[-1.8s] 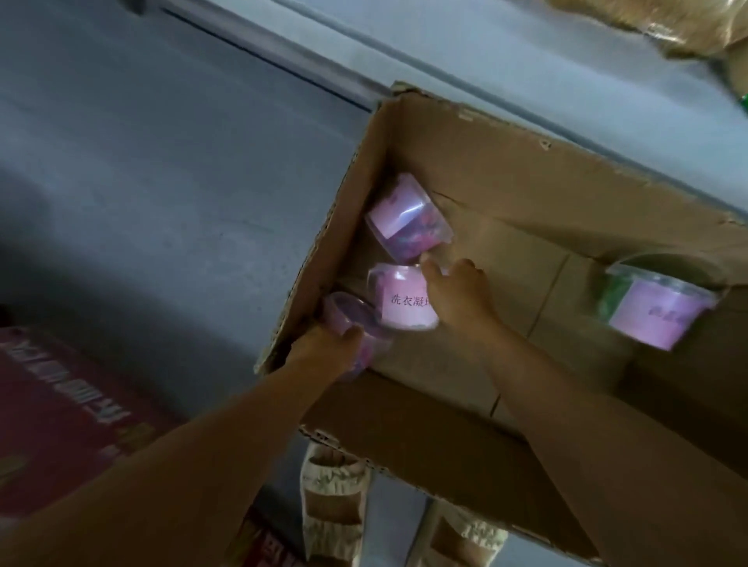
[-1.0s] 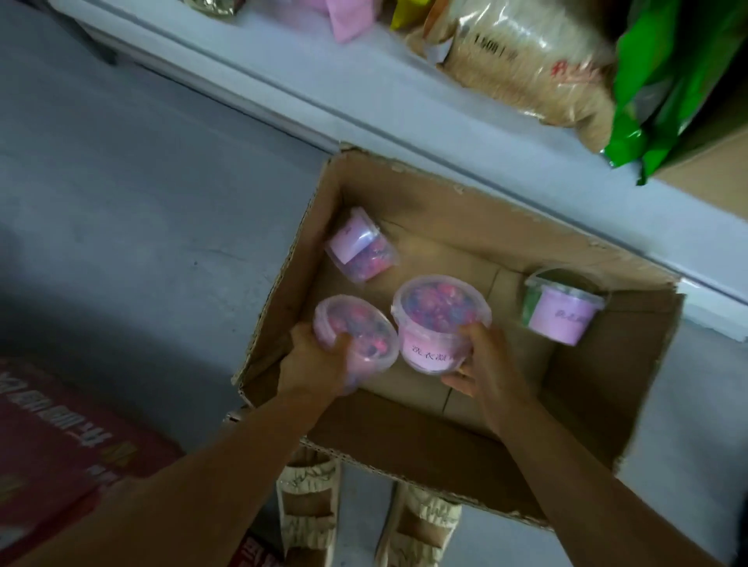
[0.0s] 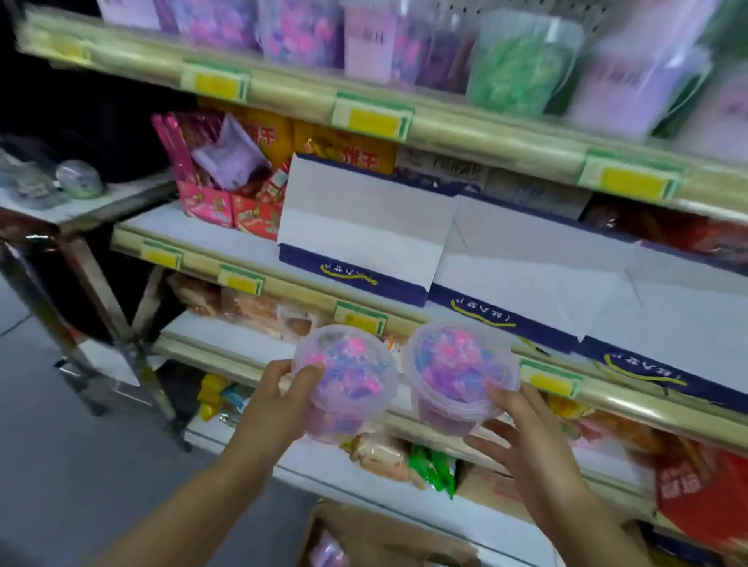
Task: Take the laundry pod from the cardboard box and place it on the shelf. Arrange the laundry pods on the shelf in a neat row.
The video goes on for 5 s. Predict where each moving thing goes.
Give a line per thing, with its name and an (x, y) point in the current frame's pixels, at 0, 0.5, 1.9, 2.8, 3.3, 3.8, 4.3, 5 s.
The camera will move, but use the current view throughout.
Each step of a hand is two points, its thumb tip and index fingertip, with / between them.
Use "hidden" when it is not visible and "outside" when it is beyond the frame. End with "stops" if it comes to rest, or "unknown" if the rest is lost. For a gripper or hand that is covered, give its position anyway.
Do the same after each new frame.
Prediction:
clear tub of pink and blue laundry pods: (345, 380) (339, 200) outside outside stops
clear tub of pink and blue laundry pods: (459, 376) (529, 174) outside outside outside stops
clear tub of pink and blue laundry pods: (386, 41) (386, 41) (386, 41) (386, 41) (385, 52) stops
left hand: (323, 365)/(315, 365) (287, 148)/(291, 169) outside outside (352, 7)/outside (348, 114)/(369, 88) (398, 352)/(402, 338) outside/(360, 555)
right hand: (488, 391)/(480, 373) (581, 169)/(561, 169) outside outside (406, 22)/outside (390, 160)/(401, 129) (451, 373)/(454, 349) outside

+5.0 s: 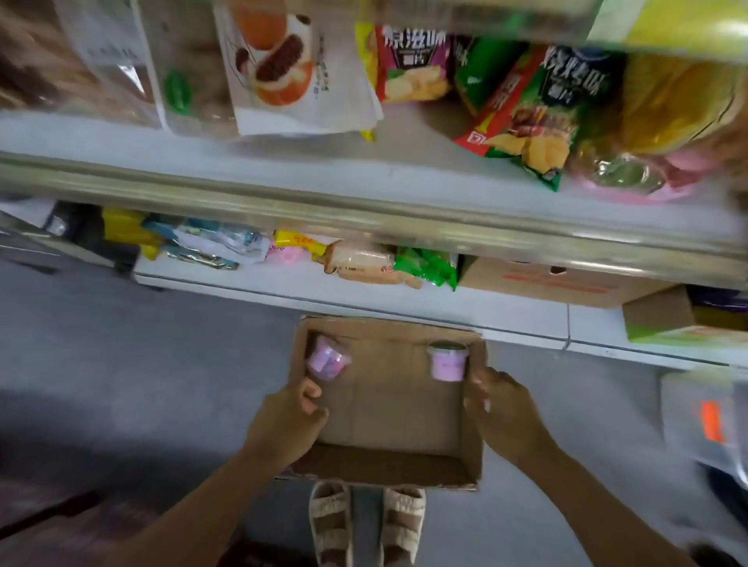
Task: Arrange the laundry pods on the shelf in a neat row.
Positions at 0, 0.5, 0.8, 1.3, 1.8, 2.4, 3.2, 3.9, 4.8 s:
clear tub of pink and blue laundry pods: (327, 358) (327, 358) (333, 355) (353, 364) (356, 372) (344, 328) hidden hidden hidden
clear tub of green laundry pods: (448, 361) (448, 361) (441, 362) (432, 370) (429, 377) (464, 332) hidden hidden hidden
left hand: (324, 407)/(320, 392) (346, 368)/(329, 350) (340, 350)/(316, 344) (352, 358)/(338, 357) (357, 367)/(344, 364) (333, 325)/(320, 319) unknown
right hand: (468, 391)/(469, 388) (430, 369)/(450, 365) (436, 367)/(461, 346) (435, 375)/(456, 361) (436, 374)/(450, 369) (489, 331)/(492, 328) unknown

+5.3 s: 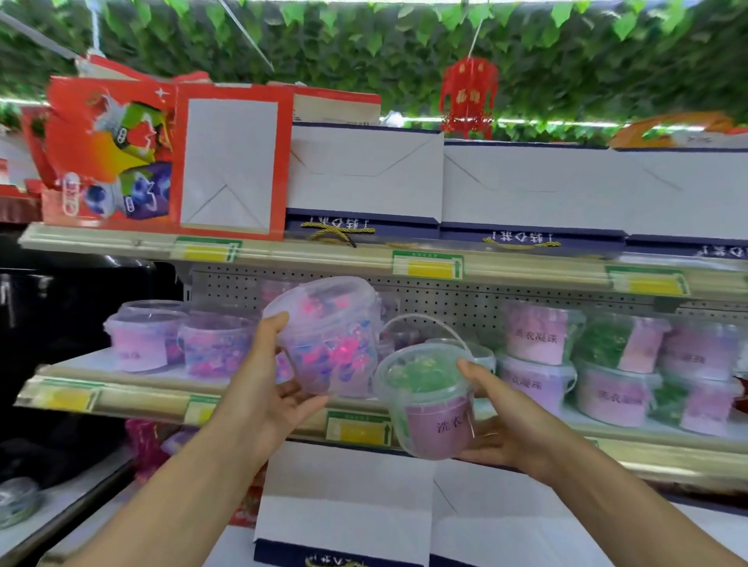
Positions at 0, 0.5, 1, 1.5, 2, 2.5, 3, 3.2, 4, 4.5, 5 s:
clear tub of pink and blue laundry pods: (327, 338) (337, 343) (331, 353) (325, 358) (343, 392) (249, 382) (192, 312) (208, 299) (221, 299) stops
clear tub of green laundry pods: (427, 400) (467, 332) (472, 324) (465, 326) (465, 325) (465, 325) (465, 325) (465, 325) (465, 325) hidden hidden
clear tub of pink and blue laundry pods: (217, 344) (217, 344) (217, 344) (217, 344) (217, 344) (217, 344) (217, 344) (217, 344) (198, 347) (185, 333) (185, 333)
clear tub of pink and blue laundry pods: (145, 340) (145, 340) (145, 340) (145, 340) (145, 340) (145, 340) (145, 340) (145, 340) (145, 340) (159, 340) (162, 345)
left hand: (296, 313)/(306, 333) (309, 317)/(313, 330) (307, 327)/(306, 333) (303, 335)/(302, 345) (320, 370)/(322, 379) (258, 416)/(227, 366) (176, 325)/(159, 294) (186, 315)/(180, 281) (190, 336)/(190, 292) (133, 340)/(134, 294) (122, 343)/(128, 313)
right hand: (453, 365)/(451, 386) (495, 301)/(493, 326) (464, 331)/(470, 332) (492, 359)/(494, 338) (383, 415)/(382, 326) (265, 391)/(279, 350) (176, 298)/(212, 282) (185, 285)/(220, 271) (209, 327)/(241, 293) (186, 340)/(196, 309) (169, 358)/(166, 323)

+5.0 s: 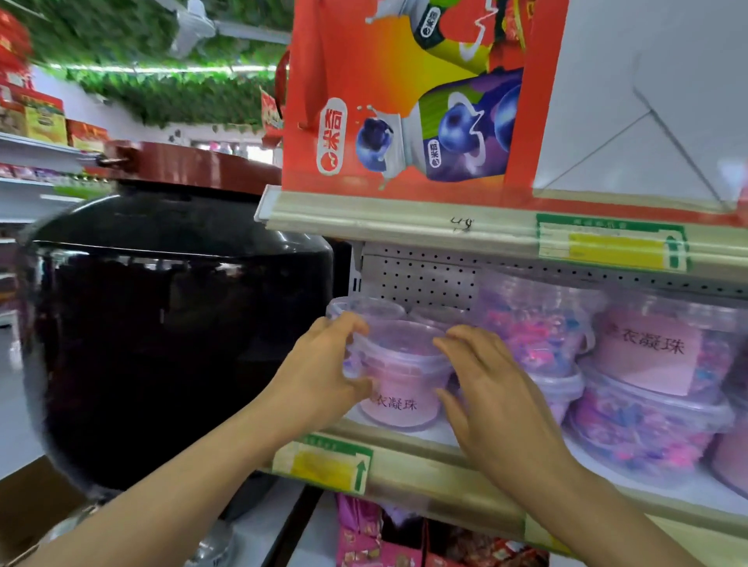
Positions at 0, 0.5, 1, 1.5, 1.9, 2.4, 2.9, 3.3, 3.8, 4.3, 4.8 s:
clear tub of pink and blue laundry pods: (549, 395) (549, 395) (549, 395) (549, 395) (549, 395) (549, 395) (549, 395) (549, 395) (549, 395) (549, 395) (501, 397)
clear tub of pink and blue laundry pods: (403, 374) (407, 378) (403, 379) (402, 380) (391, 374) (390, 383) (390, 383) (389, 381) (379, 378) (378, 380) (371, 377)
clear tub of pink and blue laundry pods: (366, 313) (365, 334) (362, 332) (338, 312) (317, 298) (384, 303) (404, 299) (406, 302) (392, 297) stops
left hand: (375, 379)/(375, 330) (337, 335)/(349, 304) (346, 322)/(350, 303) (317, 307)/(328, 277) (305, 289)/(307, 267) (341, 281)/(355, 259) (375, 326)/(372, 289) (394, 385)/(370, 319) (386, 380)/(352, 311) (384, 380)/(343, 304) (452, 434)/(468, 376)
right hand: (446, 407)/(443, 354) (449, 403)/(442, 368) (454, 400)/(447, 373) (466, 405)/(454, 375) (438, 401)/(432, 364) (423, 363)/(449, 298) (408, 381)/(436, 288) (415, 381)/(445, 299) (409, 391)/(426, 316) (468, 386)/(474, 337) (547, 415)/(549, 373)

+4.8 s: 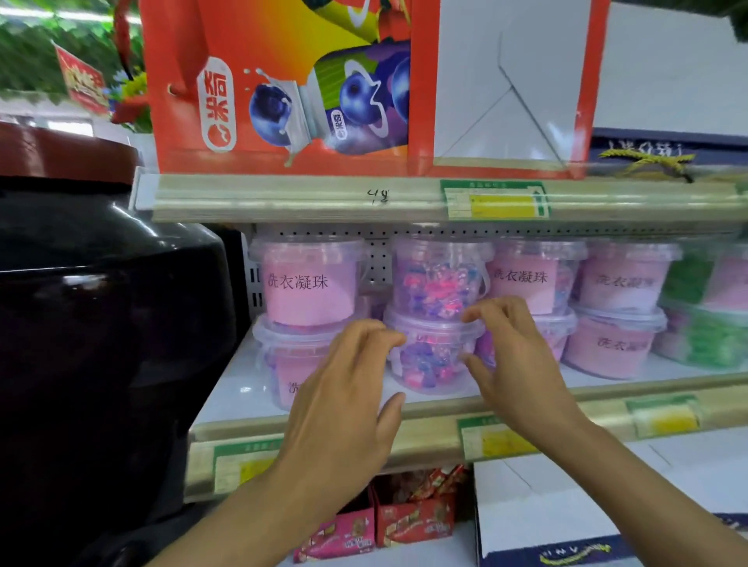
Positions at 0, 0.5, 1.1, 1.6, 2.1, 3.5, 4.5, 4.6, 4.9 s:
clear tub of pink and blue laundry pods: (626, 277) (626, 277) (627, 274) (662, 274) (652, 277) stops
clear tub of pink and blue laundry pods: (439, 278) (444, 279) (443, 279) (494, 277) stops
clear tub of pink and blue laundry pods: (430, 350) (457, 353) (470, 349) (513, 346) (502, 341) stops
clear tub of pink and blue laundry pods: (302, 365) (302, 365) (302, 365) (302, 365) (302, 365) (322, 363) (339, 362) stops
clear tub of pink and blue laundry pods: (309, 281) (309, 281) (309, 281) (309, 281) (309, 281) (318, 279) (331, 280) stops
clear tub of pink and blue laundry pods: (614, 341) (614, 341) (605, 343) (635, 342) stops
clear tub of pink and blue laundry pods: (365, 303) (365, 303) (365, 303) (365, 303) (365, 303) (414, 305) (431, 294) (432, 299) (435, 315)
left hand: (402, 393)/(406, 337) (447, 370)/(410, 298) (474, 352)/(415, 315) (522, 349)/(466, 315) (478, 370)/(447, 292) (345, 355)/(284, 326) (359, 354)/(300, 324) stops
right hand: (466, 354)/(462, 319) (486, 343)/(488, 317) (607, 338)/(632, 313) (658, 337)/(678, 312) (548, 346)/(539, 328) (369, 282)/(363, 301) (400, 313)/(387, 280) (419, 313)/(407, 283) (511, 336)/(510, 308)

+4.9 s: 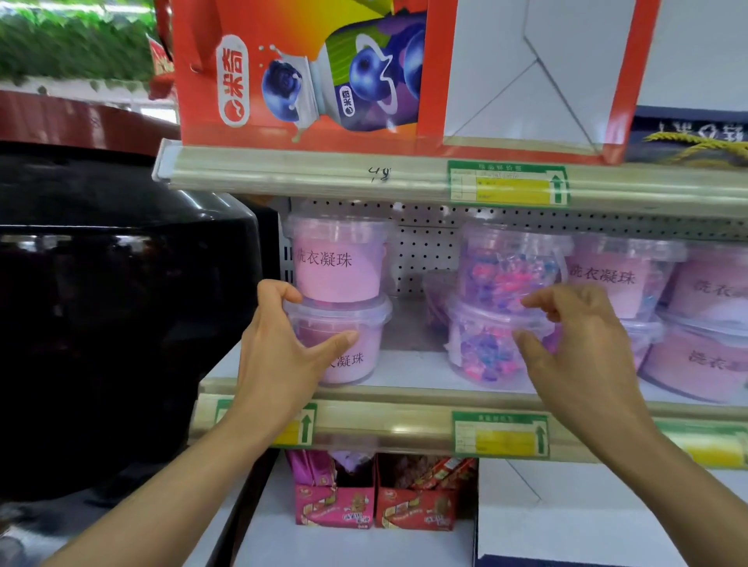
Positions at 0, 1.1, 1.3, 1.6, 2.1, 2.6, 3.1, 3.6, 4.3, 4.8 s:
clear tub of pink and blue laundry pods: (511, 268) (492, 269) (493, 270) (492, 270) (475, 269) (479, 267) (483, 269) (473, 252) (465, 263) (447, 267)
clear tub of pink and blue laundry pods: (493, 343) (491, 350) (496, 349) (495, 348) (482, 348) (492, 349) (495, 349) (491, 332) (489, 364) (472, 377)
clear tub of pink and blue laundry pods: (339, 340) (407, 338) stops
clear tub of pink and blue laundry pods: (339, 258) (391, 258) stops
clear tub of pink and blue laundry pods: (442, 303) (442, 303) (442, 303) (442, 303) (442, 303) (442, 303) (442, 303) (442, 303) (442, 303) (410, 304)
left hand: (356, 330)/(303, 297) (456, 347)/(451, 299) (456, 357)/(470, 306) (476, 360)/(456, 286) (453, 353)/(443, 298) (486, 352)/(458, 311) (481, 362)/(455, 308) (514, 339)/(444, 280) (512, 368)/(432, 302) (503, 387)/(407, 307)
right hand: (520, 333)/(522, 303) (510, 357)/(511, 326) (542, 337)/(533, 318) (527, 355)/(530, 320) (515, 342)/(516, 310) (515, 341)/(516, 306) (510, 343)/(520, 308) (534, 330)/(519, 291) (545, 342)/(528, 302) (466, 300)/(457, 280)

